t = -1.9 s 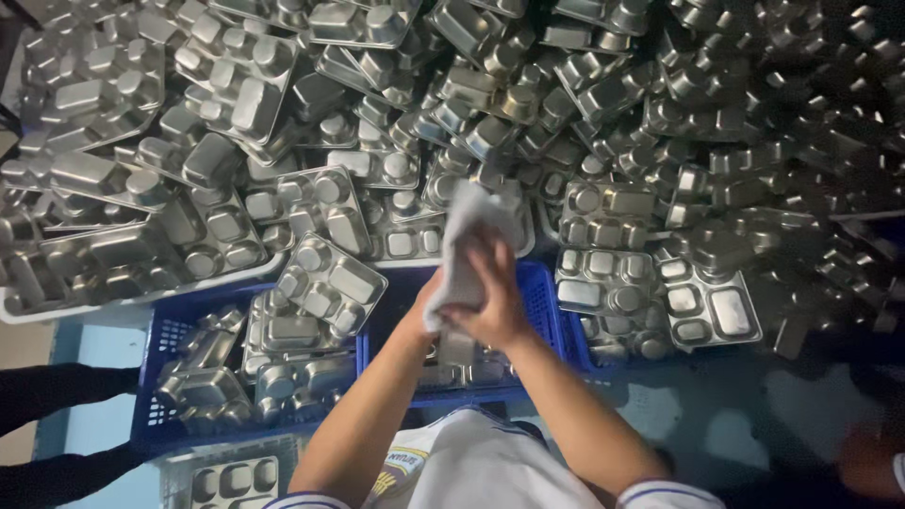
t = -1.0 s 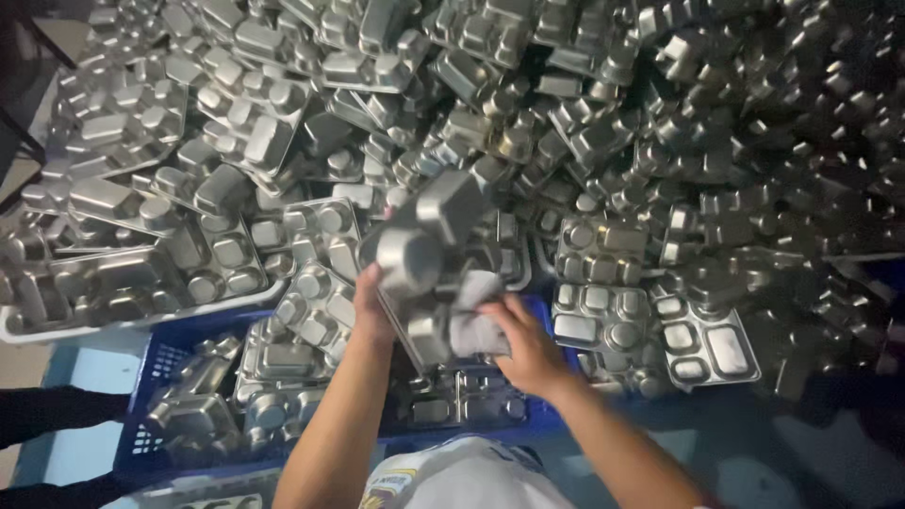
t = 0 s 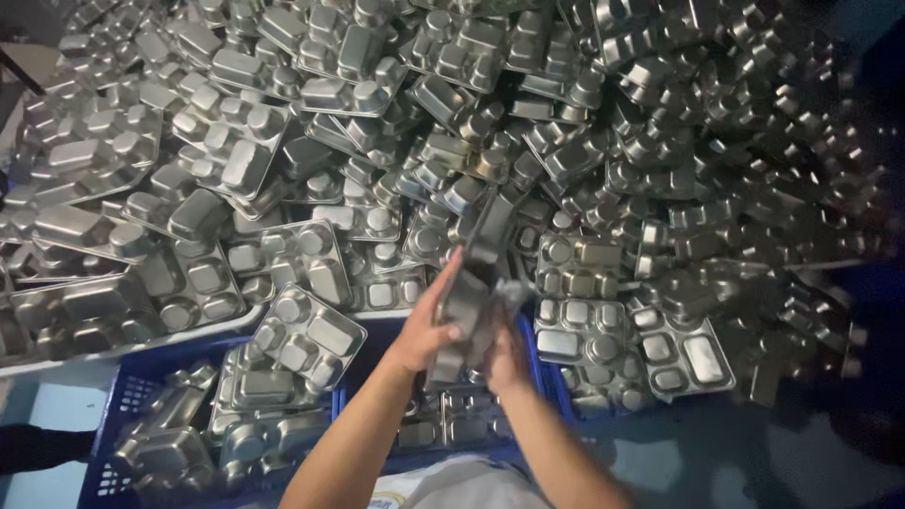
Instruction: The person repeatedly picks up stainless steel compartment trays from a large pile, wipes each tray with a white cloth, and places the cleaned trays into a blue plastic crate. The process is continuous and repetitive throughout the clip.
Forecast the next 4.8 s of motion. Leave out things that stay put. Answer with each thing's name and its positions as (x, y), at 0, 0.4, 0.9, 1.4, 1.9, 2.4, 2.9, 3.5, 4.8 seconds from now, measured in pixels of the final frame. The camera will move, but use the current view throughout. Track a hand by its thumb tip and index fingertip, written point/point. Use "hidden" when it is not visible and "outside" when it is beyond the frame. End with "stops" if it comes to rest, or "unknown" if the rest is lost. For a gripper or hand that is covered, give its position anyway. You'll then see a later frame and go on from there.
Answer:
white cloth: (509, 297) (529, 242) (532, 263) (535, 285) (556, 270) (490, 294) (577, 239) (383, 379) outside
steel compartment tray: (471, 290) (500, 322) (438, 296) (469, 295) (474, 312) (465, 311) (410, 312) (316, 420) outside
left hand: (459, 337)/(458, 252) (455, 414)/(487, 322) (366, 318)/(403, 284) (482, 378)/(491, 308) (422, 313)/(435, 289) (428, 321)/(415, 287) (328, 330)/(369, 308) (229, 483)/(259, 446) outside
right hand: (507, 308)/(482, 295) (551, 248)/(532, 245) (500, 314)/(468, 305) (529, 301)/(524, 286) (532, 291)/(548, 268) (458, 349)/(446, 330) (595, 262)/(584, 250) (371, 376)/(366, 369) outside

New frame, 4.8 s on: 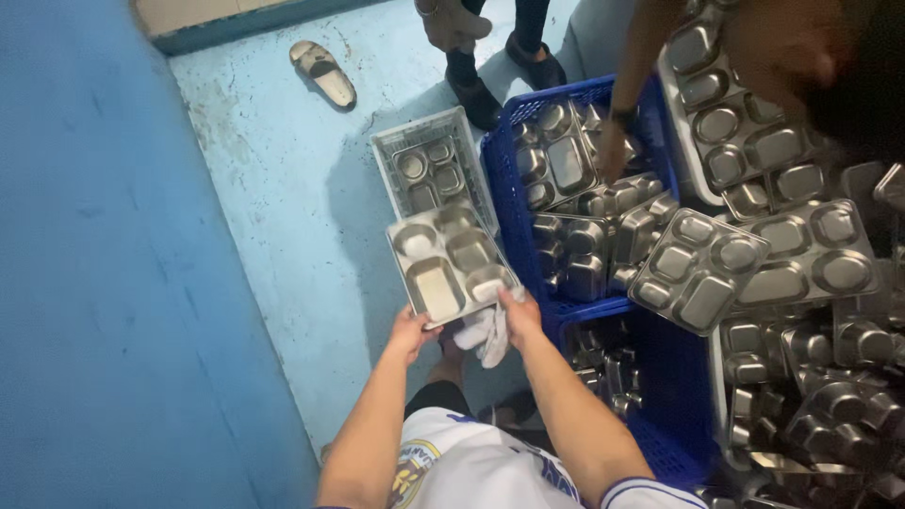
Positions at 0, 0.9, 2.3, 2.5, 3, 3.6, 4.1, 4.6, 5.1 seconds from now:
white cloth: (485, 332) (570, 348) (574, 440) (591, 432) (715, 485) outside outside outside outside
steel compartment tray: (452, 263) (424, 166) stops
steel compartment tray: hidden hidden (594, 356) (616, 363) (734, 471) outside outside outside outside
left hand: (431, 308)/(425, 295) (562, 347)/(565, 339) (592, 386)/(588, 369) (605, 387)/(608, 369) outside/(750, 479) outside outside outside outside
right hand: (500, 286)/(502, 281) (582, 363)/(591, 338) (564, 449)/(568, 445) (579, 438)/(575, 431) (691, 503)/(701, 475) outside outside outside outside

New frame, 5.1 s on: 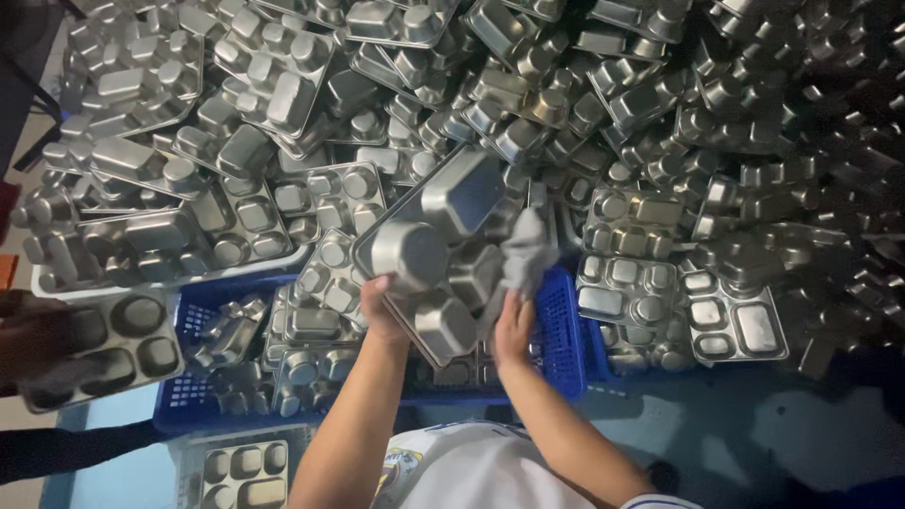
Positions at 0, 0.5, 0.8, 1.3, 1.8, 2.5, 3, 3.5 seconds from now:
white cloth: (523, 254) (561, 290) (567, 235) (537, 266) (436, 386) (533, 285) (516, 291) (473, 313)
steel compartment tray: (441, 254) (453, 284) (469, 282) (442, 307) (429, 232) (469, 264) (466, 289) (484, 279)
left hand: (382, 282)/(419, 252) (361, 304)/(410, 262) (416, 325)/(454, 276) (364, 331)/(409, 277) (386, 269)/(400, 224) (416, 275)/(424, 240) (425, 297)/(442, 253) (451, 291)/(458, 252)
right hand: (514, 285)/(521, 265) (543, 243)/(538, 222) (534, 227)/(539, 198) (541, 214)/(528, 202) (497, 286)/(479, 282) (526, 255)/(541, 256) (484, 288)/(494, 268) (461, 326)/(459, 281)

